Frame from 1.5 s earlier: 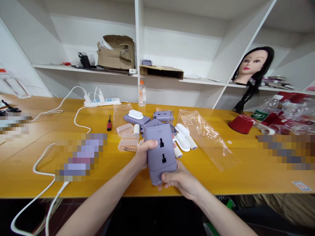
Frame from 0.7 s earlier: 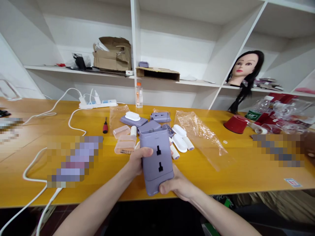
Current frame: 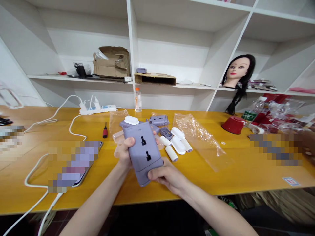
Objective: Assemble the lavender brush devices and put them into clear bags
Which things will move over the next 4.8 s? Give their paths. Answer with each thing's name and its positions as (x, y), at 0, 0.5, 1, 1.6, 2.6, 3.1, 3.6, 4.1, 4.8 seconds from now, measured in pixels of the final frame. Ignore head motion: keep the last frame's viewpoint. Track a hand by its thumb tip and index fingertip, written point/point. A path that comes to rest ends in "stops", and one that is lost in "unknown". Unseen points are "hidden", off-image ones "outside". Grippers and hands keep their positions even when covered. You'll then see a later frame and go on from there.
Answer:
lavender plastic brush housing: (144, 152) (144, 153) (145, 153) (145, 157) (157, 134) (157, 133) (160, 130) (152, 138) (145, 138)
left hand: (135, 138)/(148, 125) (132, 139)/(150, 128) (131, 137)/(149, 129) (133, 135)/(153, 130) (155, 147)/(159, 135) (155, 146)/(158, 137) (161, 149)/(158, 132) (152, 139)/(151, 134) (143, 130)/(141, 129)
right hand: (147, 177)/(154, 172) (149, 180)/(152, 174) (150, 177)/(157, 176) (146, 184)/(152, 176) (162, 150)/(157, 148) (162, 148)/(159, 145) (155, 150)/(156, 141) (152, 159)/(153, 144) (146, 162)/(147, 146)

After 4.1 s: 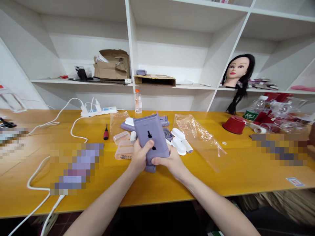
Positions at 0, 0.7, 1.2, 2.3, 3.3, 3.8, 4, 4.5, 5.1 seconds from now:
lavender plastic brush housing: (152, 139) (145, 139) (145, 139) (146, 140) (150, 144) (149, 141) (149, 142) (154, 136) (160, 131)
left hand: (152, 140)/(151, 135) (143, 132)/(141, 130) (144, 131)/(141, 130) unknown
right hand: (152, 160)/(153, 146) (146, 164)/(147, 148) (145, 160)/(147, 145) (154, 161)/(150, 150) (149, 168)/(153, 162) (152, 166)/(157, 160) (152, 167)/(153, 158) (152, 157)/(155, 153) (168, 138)/(165, 146)

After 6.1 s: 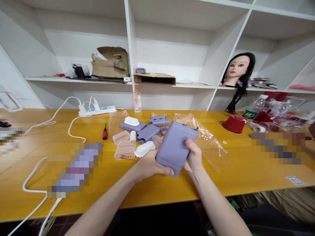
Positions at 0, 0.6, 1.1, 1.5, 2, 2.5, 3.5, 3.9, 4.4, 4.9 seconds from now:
lavender plastic brush housing: (176, 147) (180, 150) (180, 149) (168, 134) (161, 149) (172, 144) (178, 148) (183, 149) (181, 150) (166, 135)
left hand: (175, 174)/(174, 161) (177, 174)/(176, 164) (181, 175)/(177, 165) (163, 151)/(159, 140) (153, 143)/(153, 133) (173, 161)/(170, 148) (176, 175)/(174, 164) (177, 176)/(177, 164) (179, 178)/(178, 168) (169, 156)/(168, 147)
right hand: (185, 137)/(171, 131) (185, 144)/(173, 132) (188, 142)/(171, 133) (174, 147)/(174, 128) (159, 158)/(162, 135) (174, 134)/(173, 131) (186, 146)/(167, 133) (187, 151)/(173, 134) (186, 147)/(173, 134) (184, 130)/(169, 128)

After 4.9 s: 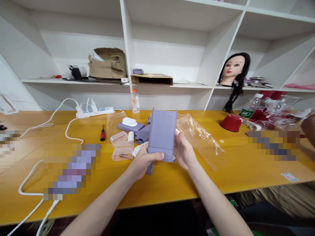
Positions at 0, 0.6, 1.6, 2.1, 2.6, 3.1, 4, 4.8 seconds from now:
lavender plastic brush housing: (162, 135) (171, 142) (168, 140) (166, 136) (166, 136) (165, 138) (166, 141) (151, 133)
left hand: (165, 155)/(165, 146) (171, 164)/(169, 154) (169, 163)/(165, 151) (169, 160)/(164, 145) (165, 157)/(163, 142) (165, 159)/(161, 141) (168, 165)/(163, 143) (160, 148)/(157, 138)
right hand: (179, 129)/(165, 128) (174, 132)/(164, 127) (172, 125)/(165, 124) (172, 120)/(163, 120) (168, 120)/(164, 121) (164, 125)/(163, 125) (170, 131)/(166, 126) (166, 145)/(164, 134)

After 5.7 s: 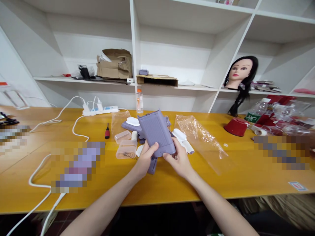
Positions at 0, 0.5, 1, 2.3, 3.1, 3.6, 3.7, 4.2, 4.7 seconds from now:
lavender plastic brush housing: (157, 134) (162, 136) (153, 145) (152, 151) (148, 153) (152, 132) (150, 136) (153, 142) (152, 139)
right hand: (162, 153)/(164, 140) (159, 158)/(161, 149) (159, 169)/(156, 160) (159, 174)/(163, 168) (155, 176)/(163, 172) (157, 157)/(161, 151) (156, 159)/(158, 152) (156, 166)/(157, 158) (155, 162)/(155, 151)

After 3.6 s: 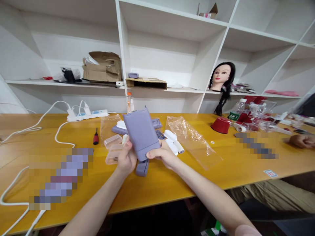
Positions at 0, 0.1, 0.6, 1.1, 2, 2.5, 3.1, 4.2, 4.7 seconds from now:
lavender plastic brush housing: (142, 134) (140, 138) (143, 144) (142, 141) (151, 134) (150, 134) (149, 134) (162, 142) (162, 144)
left hand: (129, 139)/(139, 133) (134, 141)/(144, 133) (135, 141)/(150, 143) unknown
right hand: (147, 158)/(151, 152) (147, 160)/(149, 153) (147, 167)/(148, 159) (146, 163)/(145, 153) (155, 146)/(155, 148) (154, 147)/(154, 149) (155, 144)/(154, 148) (169, 136)/(157, 135) (169, 138)/(160, 136)

